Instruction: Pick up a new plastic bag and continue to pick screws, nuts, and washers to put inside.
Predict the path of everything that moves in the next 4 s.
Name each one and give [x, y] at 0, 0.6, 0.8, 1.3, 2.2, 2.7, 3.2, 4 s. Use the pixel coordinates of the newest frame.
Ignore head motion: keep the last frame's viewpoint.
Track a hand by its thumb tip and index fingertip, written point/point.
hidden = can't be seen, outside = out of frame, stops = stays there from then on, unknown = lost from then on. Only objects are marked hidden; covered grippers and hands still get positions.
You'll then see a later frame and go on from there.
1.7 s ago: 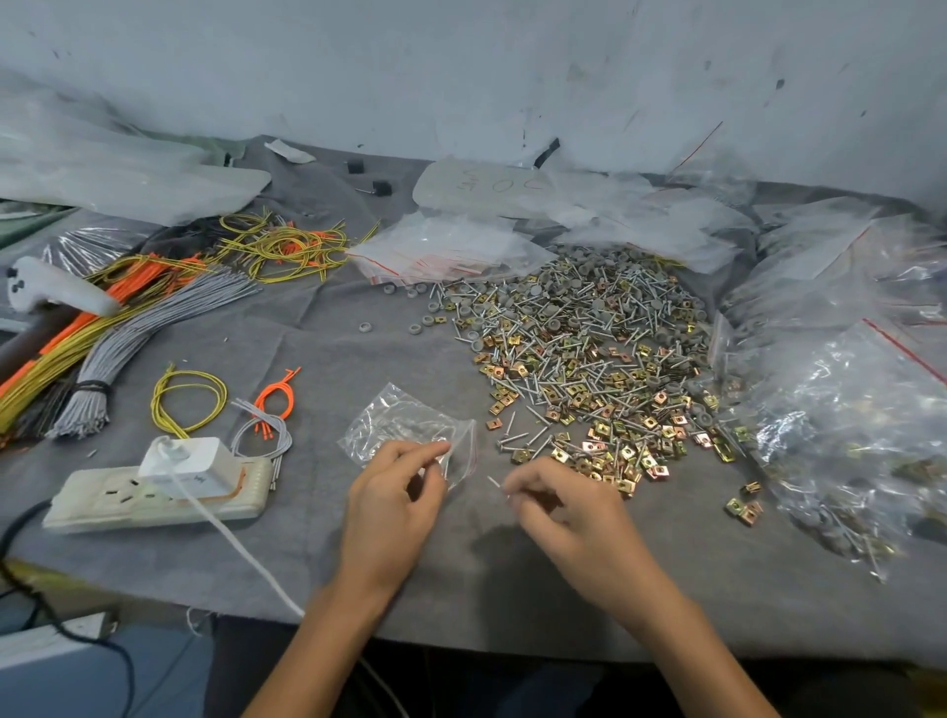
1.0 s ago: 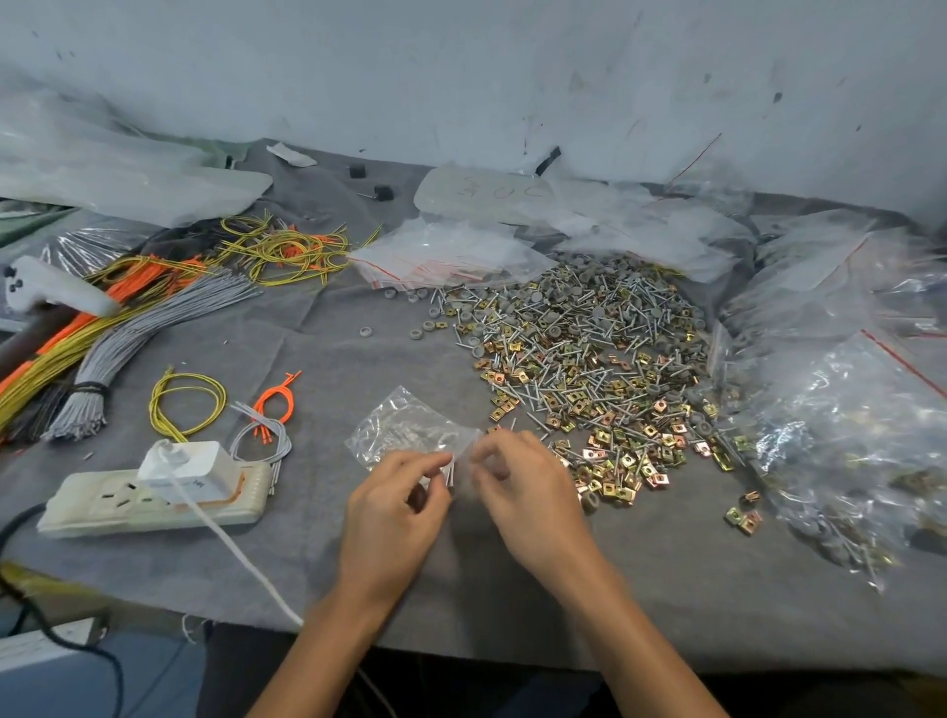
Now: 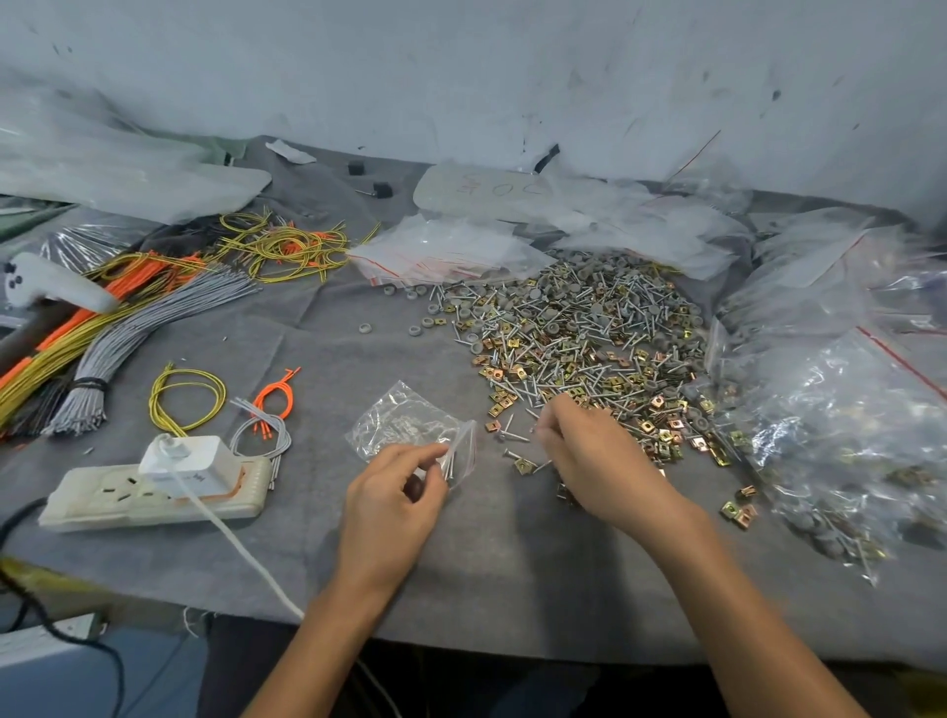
silver screw: hidden hidden hidden hidden hidden [515, 456] [460, 461] hidden
right hand: [541, 429]/[545, 441] [457, 464]/[455, 453] [485, 437]/[489, 434] [518, 436]/[518, 441] [466, 443]/[495, 467] [529, 457]/[532, 458] [507, 439]/[511, 443] [460, 452]/[476, 446]

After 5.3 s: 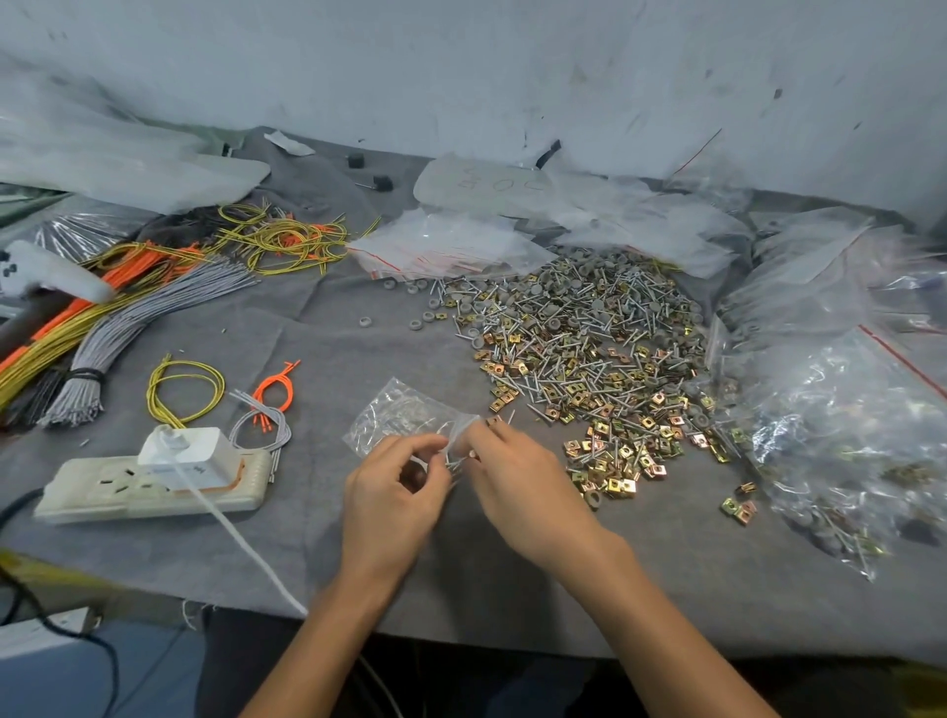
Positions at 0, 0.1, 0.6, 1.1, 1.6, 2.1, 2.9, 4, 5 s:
right hand: [466, 458]/[459, 448] [464, 458]/[455, 445] [464, 479]/[440, 459] [503, 411]/[496, 408] [496, 421]/[493, 421] [508, 438]/[500, 436] [609, 486]/[604, 479] [545, 464]/[553, 466] [576, 476]/[573, 476]

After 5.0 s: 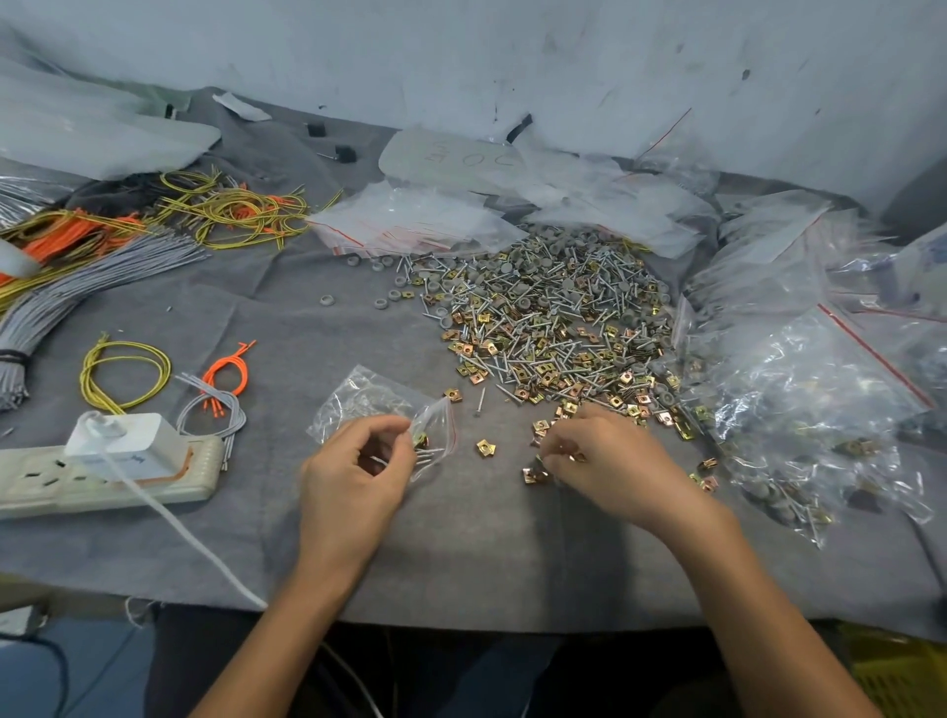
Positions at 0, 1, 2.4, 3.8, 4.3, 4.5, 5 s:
small clear zip bag: [380, 410] [380, 408] [378, 410] [373, 413] [370, 409] [361, 409] [341, 431]
square brass nuts: hidden [507, 418] [420, 446] [421, 446] [421, 446] hidden hidden
right hand: [545, 456]/[542, 456] [510, 430]/[497, 418] [520, 470]/[531, 464] [535, 475]/[534, 465] [451, 447]/[437, 437] [420, 446]/[421, 436] [500, 440]/[485, 424]

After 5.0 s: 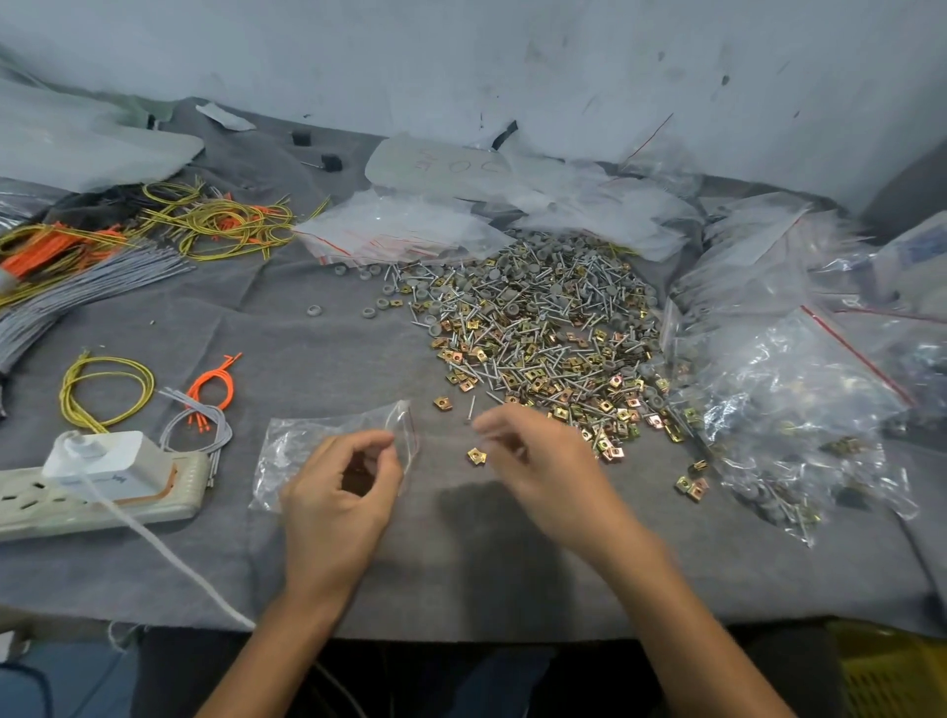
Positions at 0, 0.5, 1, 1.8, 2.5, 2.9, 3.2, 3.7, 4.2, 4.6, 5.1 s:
small clear zip bag: [329, 444] [351, 437] [355, 431] [351, 432] [349, 430] [351, 432] [353, 430] [354, 430] [350, 431] [337, 422] [369, 435]
left hand: [388, 449]/[392, 437] [381, 450]/[383, 426] [386, 455]/[397, 430] [384, 457]/[394, 433] [381, 458]/[393, 434] [385, 455]/[396, 432] [385, 456]/[398, 431] [384, 456]/[397, 434] [384, 456]/[396, 433] [377, 450]/[383, 420] [421, 485]/[422, 450]
right hand: [490, 448]/[474, 432] [548, 462]/[551, 459] [542, 438]/[529, 430] [559, 424]/[540, 419] [586, 433]/[582, 437] [648, 470]/[642, 452] [526, 467]/[528, 461] [538, 438]/[522, 424] [436, 454]/[434, 447] [412, 460]/[376, 445] [466, 479]/[426, 463]

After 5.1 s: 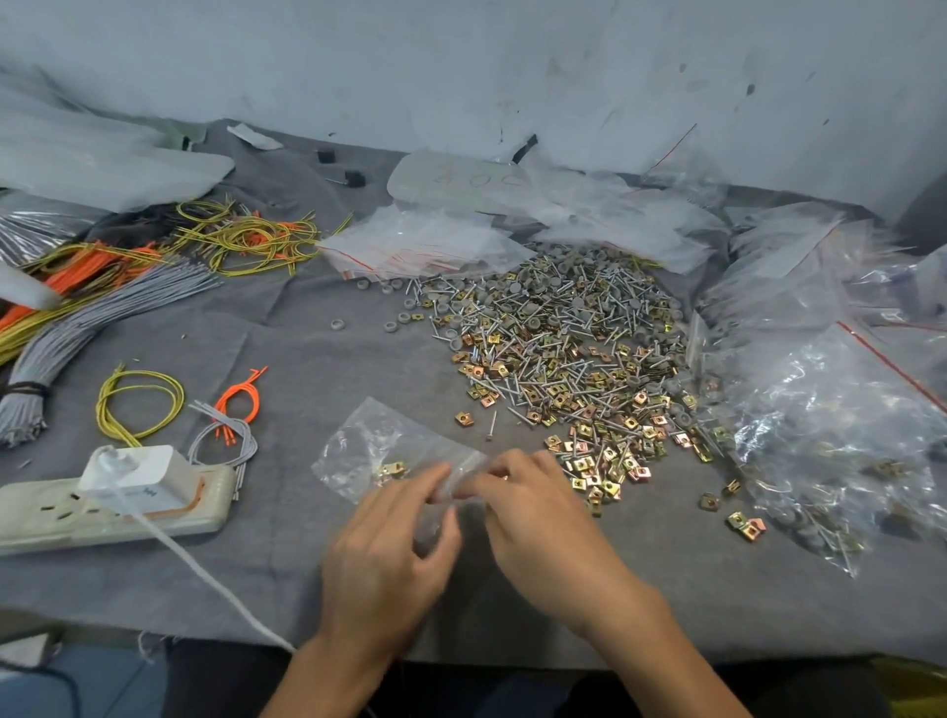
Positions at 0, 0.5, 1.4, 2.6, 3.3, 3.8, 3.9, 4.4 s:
small clear zip bag: [391, 452] [388, 461] [384, 440] [382, 440] [380, 442] stops
square brass nuts: [391, 472] [390, 473] [394, 449] [391, 451] [390, 451] hidden hidden hidden
grey washers: hidden hidden hidden hidden hidden [541, 371] [536, 396] [443, 453]
left hand: [442, 504]/[444, 468] [436, 528]/[422, 492] [431, 467]/[424, 462] [430, 472]/[427, 472] [426, 474]/[426, 478] [427, 476]/[424, 482] [424, 475]/[422, 483] [422, 468]/[416, 471]
right hand: [488, 498]/[448, 481] [484, 509]/[439, 482] [525, 313]/[529, 314] [518, 313]/[531, 308] [539, 281]/[532, 299] [541, 380]/[523, 361] [538, 405]/[518, 388] [448, 450]/[435, 453]

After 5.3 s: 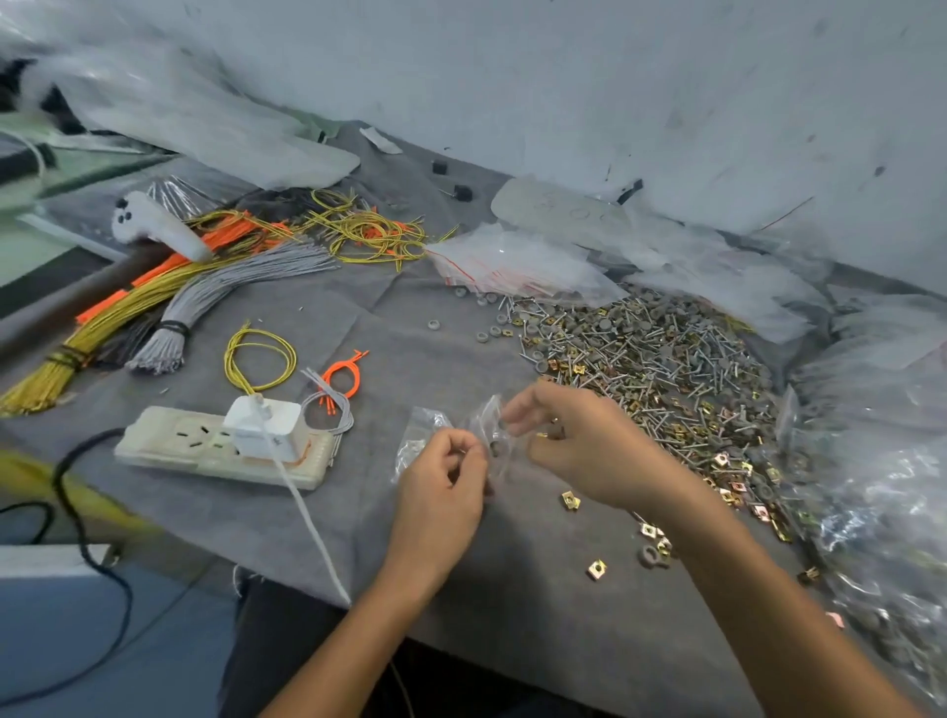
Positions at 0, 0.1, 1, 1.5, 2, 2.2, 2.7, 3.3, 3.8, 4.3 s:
small clear zip bag: [448, 435] [447, 435] [456, 423] [467, 434] stops
left hand: [477, 449]/[482, 462] [478, 450]/[480, 465] [471, 435]/[469, 441] [497, 463]/[494, 462] [504, 464]/[497, 453] [503, 461]/[497, 449] [503, 465]/[495, 457] stops
right hand: [529, 439]/[506, 420] [524, 435]/[501, 425] [508, 431]/[532, 455] [549, 424]/[567, 454] [631, 322]/[621, 321] [618, 318]/[609, 313] [625, 324]/[620, 316] [624, 317]/[619, 316] [602, 321]/[604, 317] [621, 318]/[616, 319]

